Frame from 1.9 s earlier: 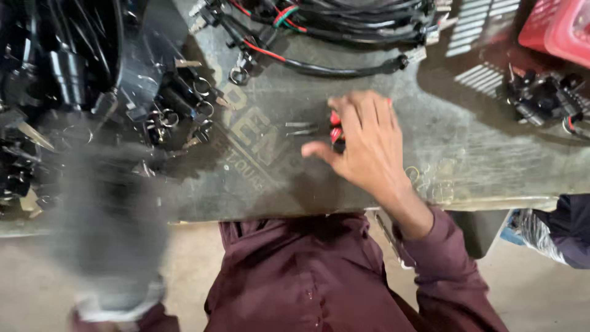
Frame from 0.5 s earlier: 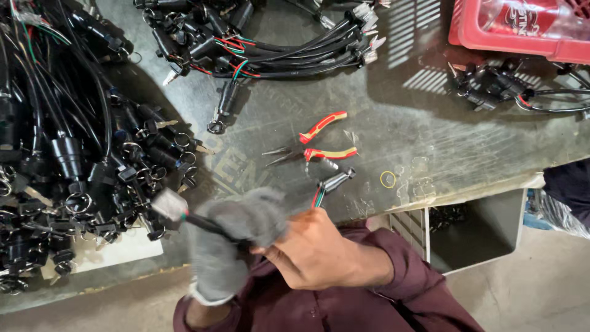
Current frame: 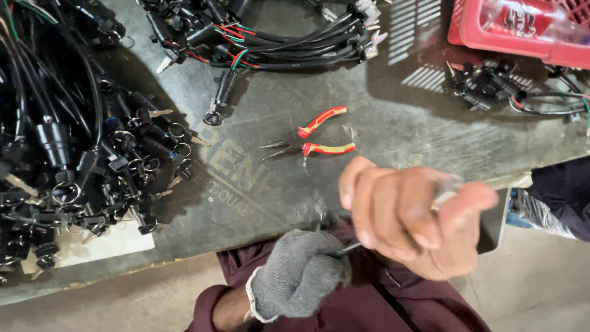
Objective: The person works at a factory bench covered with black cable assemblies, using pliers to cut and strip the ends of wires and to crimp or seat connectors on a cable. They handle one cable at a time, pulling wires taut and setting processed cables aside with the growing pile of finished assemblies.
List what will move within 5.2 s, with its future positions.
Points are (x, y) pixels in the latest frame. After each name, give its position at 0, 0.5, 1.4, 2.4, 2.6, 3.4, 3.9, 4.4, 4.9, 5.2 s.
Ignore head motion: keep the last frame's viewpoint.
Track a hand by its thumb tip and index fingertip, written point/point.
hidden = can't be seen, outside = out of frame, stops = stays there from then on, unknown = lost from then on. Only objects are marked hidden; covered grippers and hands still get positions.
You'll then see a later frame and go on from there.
red and yellow pliers: (309, 141) (309, 141) (309, 141) (309, 141) (309, 141) (282, 189) (289, 195) (295, 201) (295, 204) (303, 200)
black ignition switch cable: (352, 247) (251, 127) (210, 148) (239, 121) (221, 123) (310, 129) (295, 126) (313, 132) (319, 128) (352, 159)
left hand: (333, 261)/(340, 245) (252, 193)/(265, 182) (289, 195)/(277, 166) (281, 195)/(281, 177) (258, 182)/(254, 155) (259, 216)/(254, 192) (275, 231)/(244, 178) (274, 218)/(249, 183) (276, 220)/(250, 177) (284, 255)/(287, 195)
right hand: (484, 196)/(408, 238) (296, 180)/(276, 150) (303, 191)/(291, 172) (296, 199)/(286, 172) (281, 202)/(288, 158) (273, 190)/(277, 176) (282, 197)/(278, 182) (291, 204)/(297, 188) (285, 209)/(293, 191) (281, 214)/(290, 196)

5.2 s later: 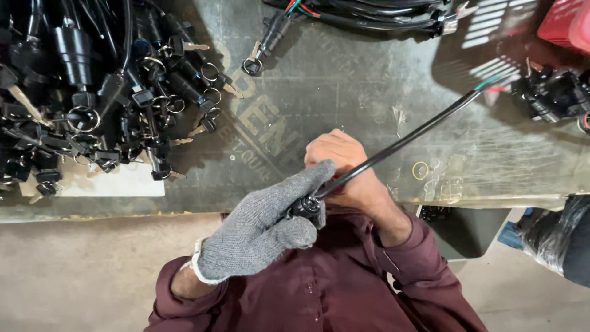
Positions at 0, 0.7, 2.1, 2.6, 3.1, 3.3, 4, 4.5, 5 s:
red and yellow pliers: (336, 179) (345, 116) stops
black ignition switch cable: (295, 6) outside (273, 192) (396, 255) (294, 106) (227, 155) (209, 155) (222, 134) (225, 116)
left hand: (310, 233)/(322, 170) (141, 145)/(4, 79) (206, 188)/(246, 160) (366, 264)/(375, 255) (291, 177)/(310, 171) (302, 162)/(296, 141) (306, 183)/(304, 143) (319, 188)/(325, 155) (315, 188)/(317, 179)
right hand: (304, 187)/(319, 170) (321, 21)/outside (289, 205)/(291, 176) outside/(495, 307) (349, 144)/(321, 122) (316, 171)/(308, 149) (321, 178)/(318, 154) (319, 169)/(302, 155) (311, 189)/(297, 170)

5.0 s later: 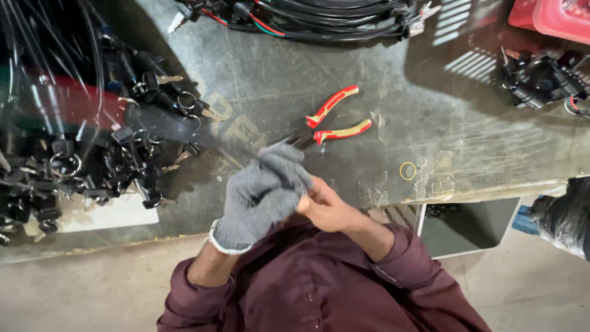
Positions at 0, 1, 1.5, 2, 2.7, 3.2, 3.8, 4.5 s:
red and yellow pliers: (320, 129) (315, 168) (310, 164) (317, 181) (316, 149) (316, 125) (328, 107) (328, 107)
black ignition switch cable: (207, 138) (328, 96) (283, 97) (322, 101) (361, 119) (125, 63) hidden hidden
left hand: (299, 201)/(300, 191) (280, 203)/(282, 172) (294, 206)/(269, 156) (281, 196)/(275, 159) (303, 234)/(299, 176) (179, 161)/(87, 94) (287, 191)/(270, 147) (295, 216)/(285, 183)
right hand: (302, 200)/(287, 181) (311, 168)/(310, 154) (309, 172)/(306, 152) (314, 183)/(322, 167) (279, 185)/(303, 172) (296, 148)/(320, 101) (274, 0)/outside outside

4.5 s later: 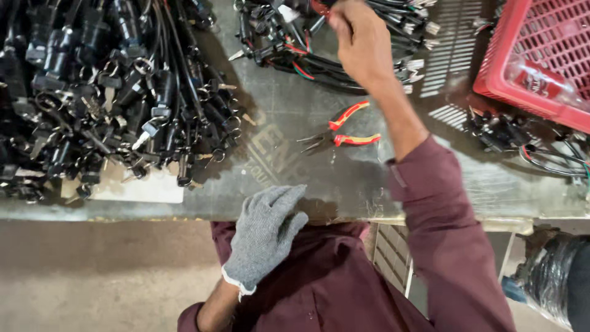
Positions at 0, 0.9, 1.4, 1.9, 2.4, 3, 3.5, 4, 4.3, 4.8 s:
black ignition switch cable: (324, 11) (333, 178) (253, 192) (266, 188) (371, 161) (325, 120) (227, 155) (217, 148) (217, 155) (236, 123)
left hand: (303, 219)/(300, 188) (316, 184)/(326, 173) (279, 191)/(288, 190) (261, 200)/(281, 209) (342, 207)/(345, 198) (295, 163)/(290, 165) (297, 162)/(297, 146) (297, 163)/(292, 137) (295, 168)/(289, 134) (289, 167)/(288, 159)
right hand: (332, 13)/(335, 9) (314, 188)/(330, 179) (277, 217)/(281, 203) (567, 37)/outside (377, 158)/(332, 169) (433, 84)/(389, 85) (309, 178)/(312, 155) (307, 183)/(300, 149) (302, 183)/(304, 155) (300, 176)/(300, 160)

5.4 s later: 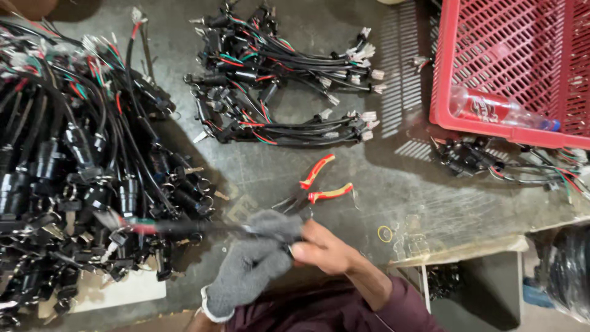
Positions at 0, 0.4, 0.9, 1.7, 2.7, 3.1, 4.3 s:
red and yellow pliers: (312, 190) (312, 190) (308, 194) (307, 224) (307, 236) (301, 243) (321, 193)
black ignition switch cable: (207, 227) (254, 183) (238, 171) (313, 181) (294, 165) (305, 163) hidden
left hand: (291, 259)/(292, 257) (293, 244)/(297, 240) (255, 244)/(259, 233) (274, 233)/(279, 213) (292, 253)/(269, 216) (275, 251)/(269, 212) (145, 215)/(90, 187)
right hand: (288, 254)/(288, 246) (293, 244)/(281, 232) (311, 228)/(302, 180) (295, 224)/(302, 211) (303, 242)/(305, 227) (290, 252)/(302, 230) (442, 155)/(484, 125)

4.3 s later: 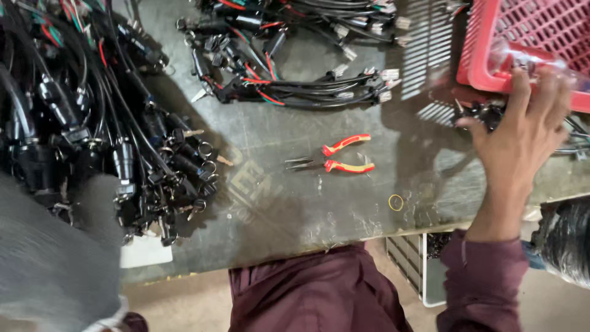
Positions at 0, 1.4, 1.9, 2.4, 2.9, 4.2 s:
black ignition switch cable: (300, 85) (300, 85) (285, 71) (309, 163) (276, 209) (316, 163)
left hand: (142, 181)/(75, 149) (257, 225)/(249, 207) (263, 225)/(257, 205) (286, 205)/(294, 189) (285, 200)/(290, 185) (281, 195)/(296, 186)

